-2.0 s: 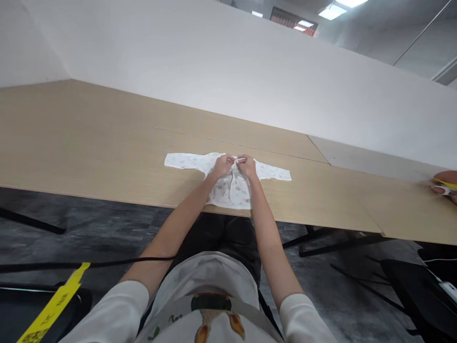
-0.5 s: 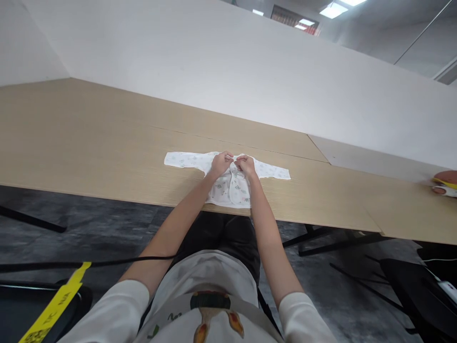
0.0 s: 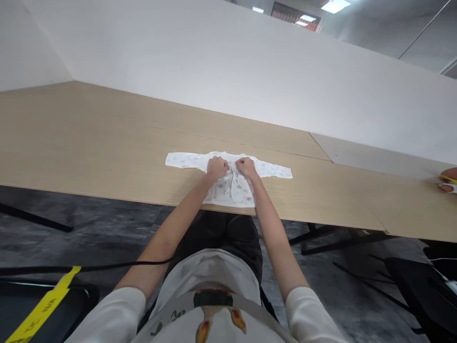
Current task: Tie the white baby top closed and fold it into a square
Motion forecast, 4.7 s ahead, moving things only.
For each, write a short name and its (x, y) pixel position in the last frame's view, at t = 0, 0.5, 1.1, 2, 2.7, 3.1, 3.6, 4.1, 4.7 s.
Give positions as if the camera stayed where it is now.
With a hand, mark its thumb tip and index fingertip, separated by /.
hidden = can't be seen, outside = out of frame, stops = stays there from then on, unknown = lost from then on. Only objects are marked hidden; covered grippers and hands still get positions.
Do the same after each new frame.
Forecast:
left hand: (224, 167)/(229, 170) (234, 171)/(236, 171) (235, 168)/(236, 167) (234, 167)/(236, 162) (234, 168)/(236, 163) (227, 171)/(232, 173) (234, 180)/(236, 182) (234, 181)/(236, 180) (237, 180)/(236, 176)
right hand: (238, 164)/(237, 168) (238, 170)/(239, 175) (240, 170)/(238, 172) (238, 170)/(239, 172) (239, 170)/(240, 172) (235, 171)/(241, 176) (239, 183)/(242, 184) (238, 182)/(243, 184) (237, 183)/(238, 184)

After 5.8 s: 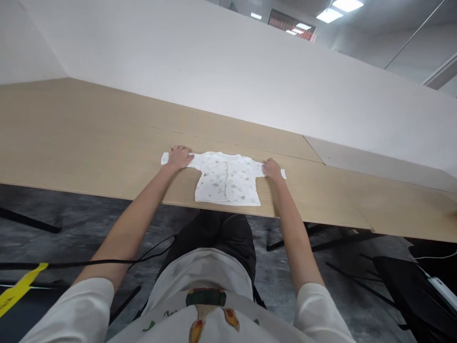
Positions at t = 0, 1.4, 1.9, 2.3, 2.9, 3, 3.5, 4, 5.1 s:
left hand: (195, 158)/(194, 156) (157, 160)/(156, 156) (163, 172)/(162, 162) (164, 172)/(164, 162) (229, 175)/(234, 165) (236, 182)/(243, 173) (206, 186)/(215, 182) (205, 192)/(208, 193) (207, 162)/(210, 160)

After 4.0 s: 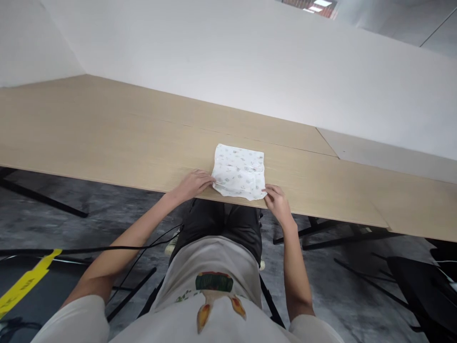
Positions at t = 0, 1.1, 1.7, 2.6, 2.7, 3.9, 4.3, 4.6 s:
left hand: (213, 183)/(216, 184) (214, 154)/(218, 152) (217, 153)/(216, 154) (215, 151)/(216, 153) (217, 153)/(216, 156) (208, 152)/(203, 150) (196, 143)/(191, 140) (227, 148)/(226, 149)
right hand: (267, 194)/(260, 192) (264, 166)/(263, 165) (260, 162)/(259, 162) (263, 161)/(261, 163) (261, 162)/(259, 164) (272, 163)/(274, 162) (291, 162)/(288, 159) (257, 154)/(254, 154)

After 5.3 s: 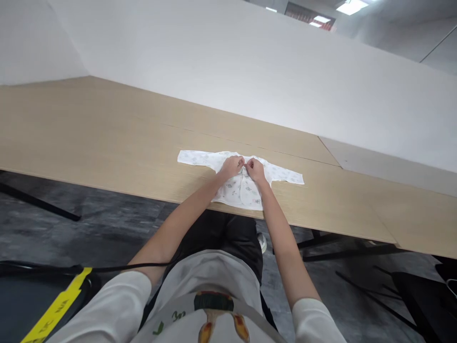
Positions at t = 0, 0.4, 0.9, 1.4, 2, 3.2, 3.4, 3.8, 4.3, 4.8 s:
left hand: (242, 163)/(244, 165) (244, 163)/(245, 165) (243, 167)/(242, 169) (242, 171)/(241, 173) (244, 170)/(240, 174) (240, 184)/(240, 184) (241, 183)/(241, 184) (242, 182)/(242, 184) (239, 184)/(241, 180) (235, 161)/(239, 160)
right hand: (247, 165)/(248, 166) (248, 164)/(247, 168) (251, 161)/(250, 165) (247, 174)/(246, 175) (247, 173)/(249, 177) (244, 187)/(246, 187) (244, 187)/(248, 188) (243, 185)/(248, 187) (245, 183)/(253, 186) (240, 162)/(244, 165)

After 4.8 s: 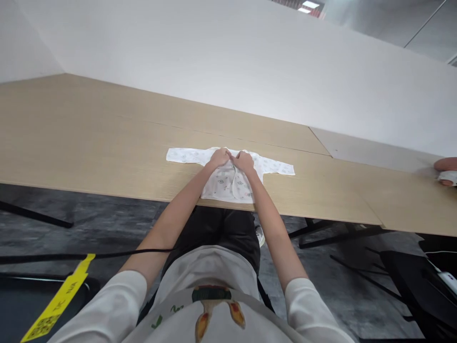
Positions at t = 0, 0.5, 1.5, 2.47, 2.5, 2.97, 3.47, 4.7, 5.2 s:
left hand: (228, 156)/(232, 156) (234, 160)/(235, 160) (235, 158)/(237, 158) (233, 158)/(236, 158) (233, 158)/(236, 158) (229, 159)/(233, 159) (234, 165)/(237, 168) stops
right hand: (232, 158)/(237, 160) (240, 163)/(237, 163) (236, 161)/(236, 161) (237, 159)/(236, 160) (237, 159)/(236, 160) (239, 160)/(237, 162) (235, 165)/(242, 170) (240, 169)/(242, 169) (237, 170)/(239, 169)

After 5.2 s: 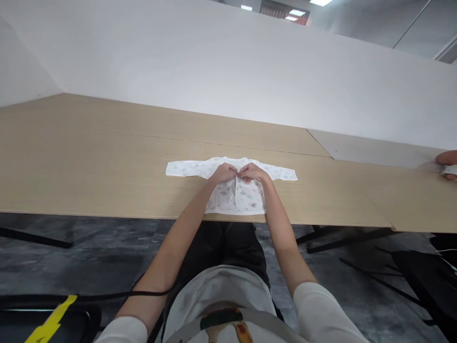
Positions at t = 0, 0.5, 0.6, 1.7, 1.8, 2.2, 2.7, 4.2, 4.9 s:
left hand: (236, 174)/(237, 176) (236, 174)/(237, 175) (237, 173)/(237, 175) (239, 173)/(238, 168) (239, 173)/(238, 168) (237, 174)/(239, 168) (233, 174)/(236, 175) (238, 187)/(240, 186) (238, 185)/(236, 182)
right hand: (238, 178)/(241, 178) (238, 177)/(240, 175) (238, 176)/(241, 174) (239, 174)/(243, 173) (239, 174)/(243, 173) (239, 174)/(244, 174) (238, 176)/(243, 177) (243, 187)/(241, 181) (241, 188)/(237, 176)

